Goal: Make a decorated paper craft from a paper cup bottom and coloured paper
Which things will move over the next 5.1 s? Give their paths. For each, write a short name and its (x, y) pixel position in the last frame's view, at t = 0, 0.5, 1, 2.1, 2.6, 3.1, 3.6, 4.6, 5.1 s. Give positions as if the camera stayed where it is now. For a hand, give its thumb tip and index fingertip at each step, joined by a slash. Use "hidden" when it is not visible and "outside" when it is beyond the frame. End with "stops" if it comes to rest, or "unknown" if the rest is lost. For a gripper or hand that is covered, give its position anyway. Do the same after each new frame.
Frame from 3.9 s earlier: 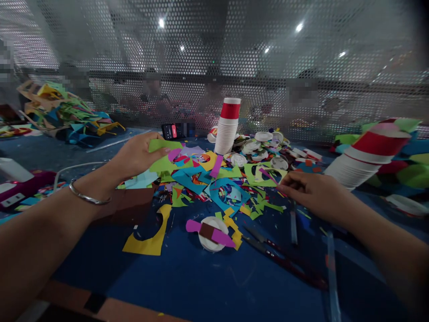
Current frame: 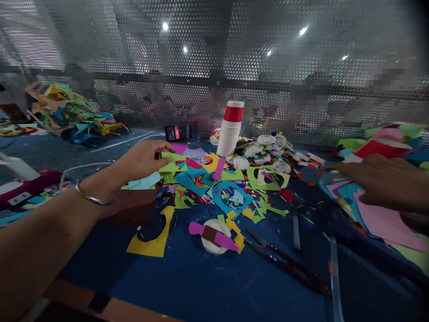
lime green paper scrap with cut-outs: (170, 162) (169, 162) (165, 161) (155, 168) stops
white paper cup bottom with purple and brown strip: (216, 236) (216, 236) (216, 236) (216, 236) (216, 236) (223, 224) hidden hidden (221, 184)
pale yellow-green paper square: hidden hidden hidden (233, 189) (187, 157) (223, 191) (243, 204) (226, 188) (208, 192)
left hand: (172, 160)/(174, 154) (172, 160)/(174, 153) (169, 158)/(172, 146) (221, 192)/(220, 177) (184, 152)/(180, 140) (208, 189)/(209, 182) (217, 222)/(229, 224) (226, 219)/(247, 215) (223, 185)/(224, 157)

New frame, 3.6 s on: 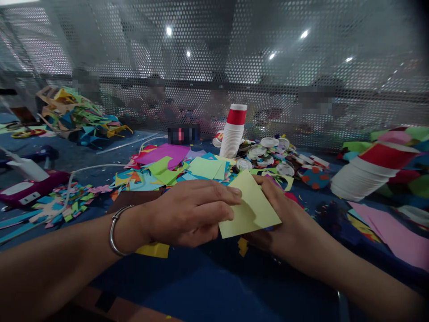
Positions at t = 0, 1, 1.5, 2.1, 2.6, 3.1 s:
white paper cup bottom with purple and brown strip: hidden hidden (225, 187) (225, 204) (229, 212) (228, 213)
pale yellow-green paper square: (247, 207) (230, 190) (212, 194) (214, 220) (214, 227) (211, 226)
left hand: (221, 224)/(234, 227) (230, 221)/(251, 218) (227, 187)/(227, 159) (227, 203)/(230, 188) (230, 208)/(230, 192) (229, 209)/(229, 191)
right hand: (241, 223)/(241, 186) (238, 220)/(236, 180) (238, 214)/(239, 186) (237, 212)/(237, 189) (230, 224)/(227, 200) (230, 225)/(227, 200)

